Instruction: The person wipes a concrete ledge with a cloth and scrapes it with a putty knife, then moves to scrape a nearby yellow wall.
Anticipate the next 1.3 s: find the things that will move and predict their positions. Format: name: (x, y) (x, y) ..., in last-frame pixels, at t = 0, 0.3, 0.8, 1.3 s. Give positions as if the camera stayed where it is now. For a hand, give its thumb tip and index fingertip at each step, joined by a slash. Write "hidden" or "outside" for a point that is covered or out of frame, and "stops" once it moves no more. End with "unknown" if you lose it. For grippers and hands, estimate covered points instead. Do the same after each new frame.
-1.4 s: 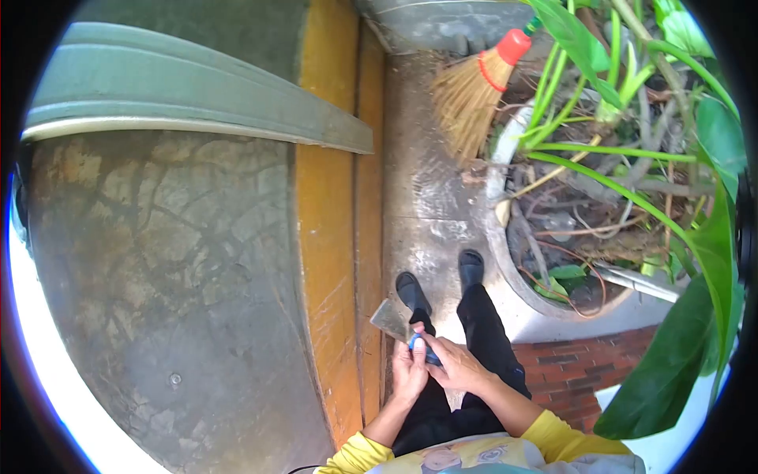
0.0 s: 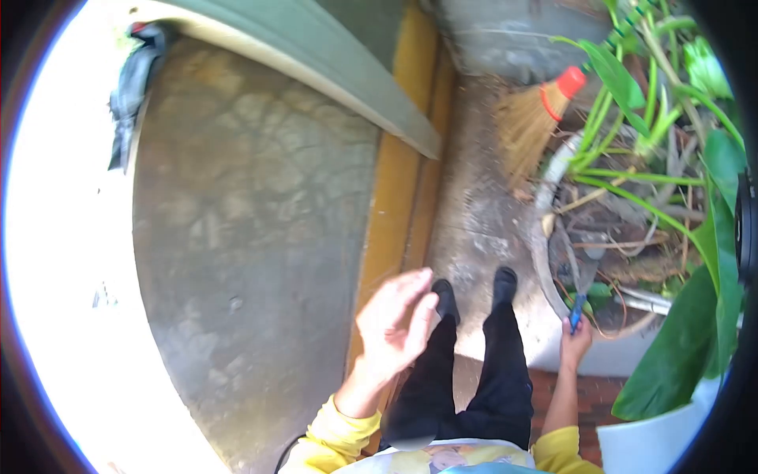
putty knife with blue handle: (583, 290) (580, 300) (588, 296) (610, 306)
dark gray cloth with red patch: (134, 90) (134, 90) (243, 118) (510, 292)
left hand: (430, 296)/(428, 275) (108, 160)/(79, 150) (219, 155)/(183, 144) (519, 308)/(506, 305)
right hand: (565, 321)/(579, 313) (574, 323)/(595, 312) (547, 343)/(556, 324) (496, 331)/(509, 293)

